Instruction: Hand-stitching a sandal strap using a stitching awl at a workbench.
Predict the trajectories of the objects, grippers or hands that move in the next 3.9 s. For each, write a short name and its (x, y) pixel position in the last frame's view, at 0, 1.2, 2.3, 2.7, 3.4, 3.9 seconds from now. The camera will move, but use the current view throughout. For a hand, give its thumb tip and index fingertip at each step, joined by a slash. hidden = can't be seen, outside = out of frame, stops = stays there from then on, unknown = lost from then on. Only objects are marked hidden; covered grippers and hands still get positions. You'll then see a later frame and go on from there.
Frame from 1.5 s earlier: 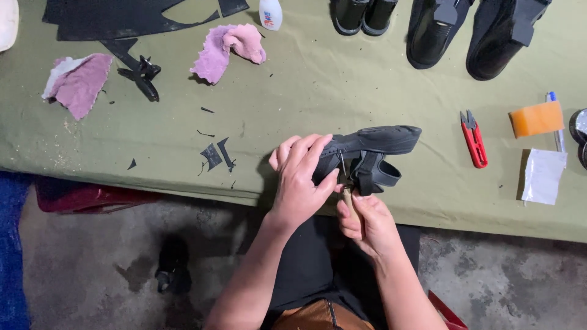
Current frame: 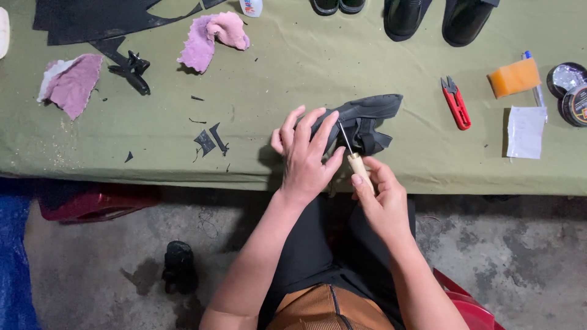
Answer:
left hand: (342, 145)/(335, 113) (334, 154)/(339, 150) (334, 130)/(333, 114) (330, 130)/(330, 115) (330, 119)/(327, 108) (329, 118)/(329, 107)
right hand: (358, 177)/(364, 159) (358, 177)/(362, 155) (352, 168)/(345, 167) (354, 163)/(345, 164) (342, 161)/(355, 164) (345, 164)/(350, 160)

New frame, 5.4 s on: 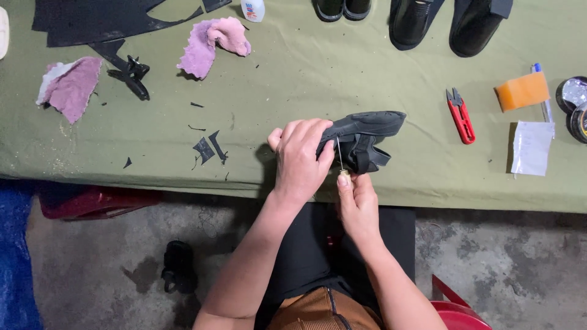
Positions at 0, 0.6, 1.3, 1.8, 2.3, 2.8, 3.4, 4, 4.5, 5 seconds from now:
black strapped sandal: (351, 137) (349, 134) (350, 129) (352, 120) (352, 115) (350, 116) (354, 127) (354, 127) (354, 122) (353, 117)
wooden-handled stitching awl: (344, 173) (337, 169) (340, 165) (345, 156) (345, 151) (341, 150) (348, 162) (347, 162) (343, 160) (343, 152)
left hand: (331, 142)/(331, 124) (326, 140)/(326, 122) (328, 155)/(325, 118) (332, 138)/(328, 101) (327, 134)/(330, 99) (327, 131)/(329, 96) (331, 136)/(334, 96) (330, 136)/(335, 101) (328, 137)/(331, 105) (324, 137)/(327, 104)
right hand: (346, 177)/(344, 180) (340, 171)/(337, 178) (339, 169)/(349, 153) (348, 158)/(348, 149) (347, 156)/(349, 151) (346, 154)/(340, 154) (350, 168)/(348, 166) (350, 167)/(346, 165) (344, 164)/(343, 163) (338, 162)/(348, 158)

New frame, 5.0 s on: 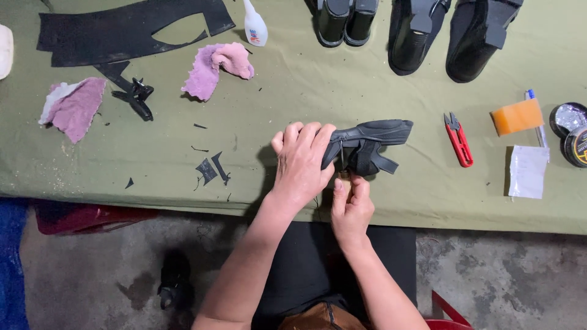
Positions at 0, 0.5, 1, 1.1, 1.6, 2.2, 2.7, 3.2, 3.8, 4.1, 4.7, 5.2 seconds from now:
black strapped sandal: (355, 143) (355, 143) (355, 143) (354, 142) (356, 142) (355, 142) (356, 143) (355, 143) (358, 152) (358, 156) stops
wooden-handled stitching awl: (344, 174) (341, 177) (344, 173) (343, 172) (344, 174) (344, 173) (344, 169) (341, 168) (348, 176) (351, 180) (348, 183) (349, 191)
left hand: (326, 161)/(330, 131) (326, 159)/(329, 131) (327, 162)/(330, 130) (327, 162)/(330, 131) (326, 161)/(330, 129) (325, 162)/(330, 131) (326, 162)/(331, 132) (327, 162)/(331, 131) (337, 173)/(341, 135) (336, 170)/(331, 161) (336, 164)/(332, 169) (340, 159)/(340, 155)
right hand: (339, 185)/(349, 180) (346, 179)/(344, 176) (339, 183)/(347, 178) (339, 180)/(346, 173) (349, 178)/(346, 177) (349, 177)/(350, 176) (339, 177)/(350, 167) (343, 171)/(344, 173) (349, 181)/(347, 187) (347, 189)/(346, 197) (349, 199)/(352, 200) (355, 206)/(362, 199)

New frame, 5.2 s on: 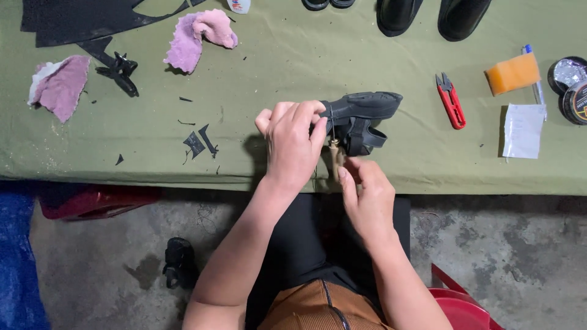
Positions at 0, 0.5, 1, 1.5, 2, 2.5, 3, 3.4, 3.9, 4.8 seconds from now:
black strapped sandal: (343, 118) (340, 118) (338, 119) (338, 122) (328, 119) (341, 120) (342, 119) (340, 120) (336, 137) (341, 124)
dark stitching thread: hidden (332, 173) (371, 145) (368, 156) (349, 176) (381, 142) (385, 142) (381, 153) (367, 166) (372, 178)
left hand: (323, 119)/(322, 114) (334, 133)/(330, 120) (327, 125)/(321, 104) (323, 129)/(313, 105) (323, 127)/(315, 109) (322, 129)/(321, 108) (324, 130)/(321, 107) (324, 130)/(315, 112) (321, 129)/(311, 116) (330, 129)/(323, 112)
right hand: (340, 169)/(348, 161) (343, 154)/(333, 149) (368, 93)/(370, 87) (329, 79)/(329, 77) (339, 118)/(350, 132) (371, 103)/(382, 102) (359, 88)/(368, 82) (324, 80)/(326, 75) (302, 112)/(319, 110) (318, 223)/(324, 224)

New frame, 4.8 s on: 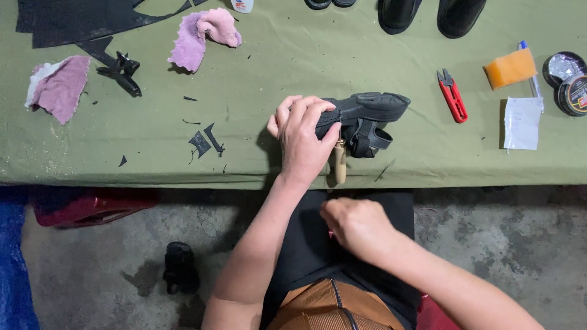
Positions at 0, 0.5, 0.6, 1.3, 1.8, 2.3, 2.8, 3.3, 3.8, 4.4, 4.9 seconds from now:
black strapped sandal: (350, 119) (352, 118) (352, 118) (351, 102) (351, 104) (351, 108) (350, 107) (350, 108) (351, 111) (352, 112) (350, 117)
wooden-handled stitching awl: (340, 155) (338, 153) (338, 151) (338, 138) (337, 139) (336, 142) (339, 141) (340, 141) (340, 145) (337, 148) (337, 152)
left hand: (339, 124)/(332, 108) (336, 123)/(333, 109) (336, 121)/(334, 109) (332, 102)/(332, 89) (332, 102)/(330, 95) (333, 104)/(331, 99) (330, 105)/(328, 97) (330, 104)/(329, 97) (332, 106)/(330, 100) (332, 109)/(332, 103) (331, 112)/(332, 108)
right hand: (327, 219)/(334, 220) (343, 168)/(355, 167) (337, 163)/(351, 163) (335, 146)/(345, 158) (332, 150)/(339, 157) (334, 153)/(333, 162) (340, 148)/(330, 152) (333, 154)/(346, 162) (337, 157)/(342, 169) (335, 160)/(336, 168) (332, 162)/(336, 164)

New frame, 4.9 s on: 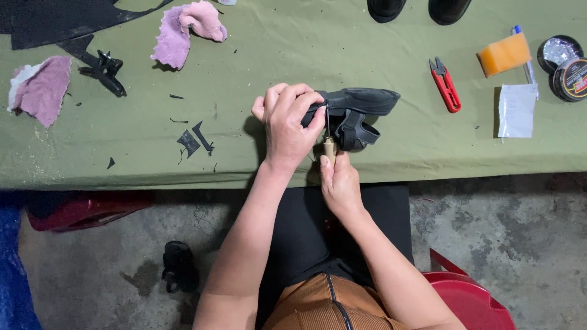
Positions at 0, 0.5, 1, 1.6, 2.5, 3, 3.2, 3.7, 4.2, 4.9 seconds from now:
black strapped sandal: (340, 111) (339, 112) (340, 112) (340, 109) (341, 111) (336, 99) stops
left hand: (320, 106)/(321, 101) (318, 112)/(312, 105) (317, 115)/(312, 118) (319, 109)/(315, 110) (323, 116)/(320, 118) (315, 97)/(312, 103) (317, 100)/(314, 104) (320, 106)/(315, 110) (321, 117)/(309, 114) (320, 101)/(316, 101)
right hand: (324, 157)/(329, 159) (325, 159)/(329, 166) (324, 159)/(329, 166) (325, 159)/(330, 165) (324, 163)/(317, 174) (331, 147)/(333, 161) (330, 145)/(329, 158) (327, 149)/(324, 160) (329, 147)/(325, 158) (331, 150)/(328, 155)

